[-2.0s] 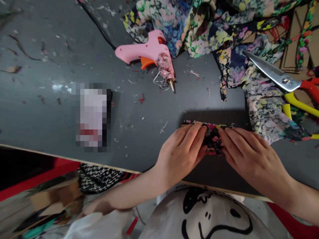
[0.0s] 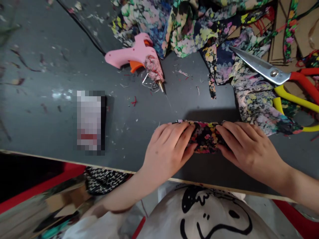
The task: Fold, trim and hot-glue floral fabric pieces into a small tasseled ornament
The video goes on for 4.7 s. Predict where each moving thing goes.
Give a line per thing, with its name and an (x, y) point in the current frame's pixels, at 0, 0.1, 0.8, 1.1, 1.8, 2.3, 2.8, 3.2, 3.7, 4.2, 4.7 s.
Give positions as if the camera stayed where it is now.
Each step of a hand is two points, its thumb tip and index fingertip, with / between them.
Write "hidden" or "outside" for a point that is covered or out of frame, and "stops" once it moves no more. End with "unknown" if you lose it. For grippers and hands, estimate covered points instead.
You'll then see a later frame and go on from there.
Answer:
black floral fabric ornament with red tassel: (205, 136) (205, 136) (210, 134) (208, 132) (206, 135) (205, 142) (203, 126) (204, 127) (210, 128) (210, 129) (212, 128)
left hand: (191, 140)/(194, 127) (194, 142)/(196, 128) (208, 145)/(210, 128) (210, 144)/(211, 127) (191, 143)/(197, 137) (184, 131)/(191, 114) (195, 150)/(199, 135) (193, 149)/(199, 136) (199, 130)/(203, 115) (202, 132)/(202, 117) (204, 133)/(203, 118)
right hand: (221, 142)/(218, 127) (220, 142)/(218, 128) (221, 140)/(220, 128) (220, 143)/(218, 129) (224, 144)/(221, 139) (231, 143)/(231, 133) (218, 148)/(209, 137) (223, 133)/(220, 121) (220, 137)/(220, 123) (219, 136)/(221, 127) (218, 135)/(219, 126)

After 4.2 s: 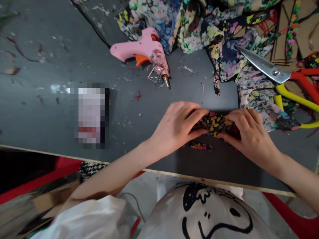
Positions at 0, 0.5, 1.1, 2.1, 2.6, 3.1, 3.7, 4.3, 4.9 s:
black floral fabric ornament with red tassel: (213, 124) (215, 123) (211, 123) (208, 125) (210, 126) (209, 128) (211, 130) (211, 129) (213, 138)
left hand: (205, 128)/(206, 113) (207, 129)/(206, 114) (193, 125)/(201, 109) (188, 127)/(199, 110) (193, 129)/(199, 113) (190, 122)/(187, 116) (190, 124)/(188, 120) (183, 121)/(182, 122) (192, 138)/(188, 130)
right hand: (222, 132)/(224, 122) (221, 131)/(222, 121) (224, 131)/(224, 118) (226, 133)/(224, 114) (227, 133)/(225, 116) (227, 134)/(224, 118) (230, 134)/(227, 126) (238, 132)/(240, 134) (233, 146)/(231, 144)

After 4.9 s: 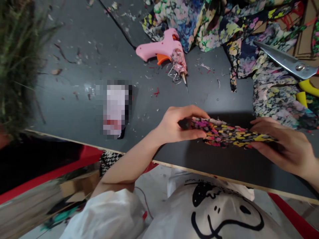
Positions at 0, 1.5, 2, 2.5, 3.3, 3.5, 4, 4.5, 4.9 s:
black floral fabric ornament with red tassel: (230, 133) (275, 85) (273, 88) (271, 91) (269, 93) (269, 93) (237, 129) (234, 125) (233, 122)
left hand: (210, 132)/(204, 125) (180, 95)/(183, 98) (182, 98)/(186, 102) (185, 95)/(187, 88) (190, 101)/(189, 103) (190, 101)/(187, 104) (211, 133)/(210, 122) (217, 131)/(204, 129) (215, 130)/(203, 127)
right hand: (251, 143)/(249, 140) (299, 109)/(290, 109) (295, 110)/(288, 116) (290, 113)/(286, 117) (284, 113)/(284, 120) (282, 114)/(284, 121) (262, 132)/(264, 137) (247, 134)/(261, 143) (250, 131)/(269, 145)

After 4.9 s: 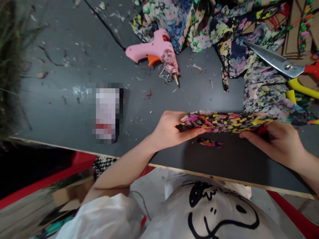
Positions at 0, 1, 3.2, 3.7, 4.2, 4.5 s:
black floral fabric ornament with red tassel: (225, 122) (228, 144) (198, 129) (193, 124) (187, 107) (183, 104)
scissors with red and yellow handles: (291, 68) (291, 68) (293, 69) (295, 99) (296, 134) (290, 129)
left hand: (208, 130)/(196, 128) (202, 128)/(197, 111) (208, 126)/(207, 124) (208, 123)/(207, 122) (204, 110)/(200, 110) (198, 106)/(195, 106)
right hand: (243, 130)/(262, 143) (256, 147)/(245, 138) (305, 103)/(312, 77) unknown

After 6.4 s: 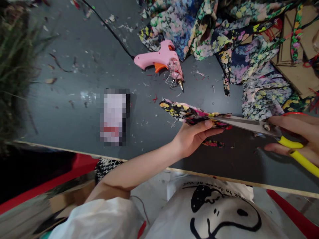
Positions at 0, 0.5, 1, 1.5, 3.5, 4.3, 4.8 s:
black floral fabric ornament with red tassel: (195, 116) (197, 118) (206, 113) (215, 121) (222, 129) (223, 130) (223, 132)
scissors with red and yellow handles: hidden (260, 129) (272, 130) (265, 132) (261, 134) (254, 131) (268, 113)
left hand: (216, 121)/(210, 118) (218, 127)/(219, 119) (209, 119)/(209, 118) (220, 128)/(216, 123) (225, 133)/(223, 130) (225, 135)/(224, 132) (225, 137)/(223, 136)

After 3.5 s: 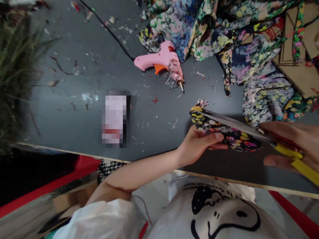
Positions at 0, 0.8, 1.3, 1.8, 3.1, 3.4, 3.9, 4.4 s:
black floral fabric ornament with red tassel: (223, 131) (224, 132) (224, 133) (220, 128) (229, 127) (231, 130) (228, 132) (228, 127)
scissors with red and yellow handles: (263, 135) (256, 132) (269, 114) (280, 99) (286, 100) stops
left hand: (226, 135)/(225, 132) (227, 137)/(226, 133) (226, 139)/(224, 138) (219, 132)/(213, 138) (228, 119)/(223, 117) (227, 122)/(223, 120) (226, 122)/(222, 106) (221, 119)/(230, 122)
right hand: (264, 154)/(259, 132) (253, 149)/(256, 132) unknown

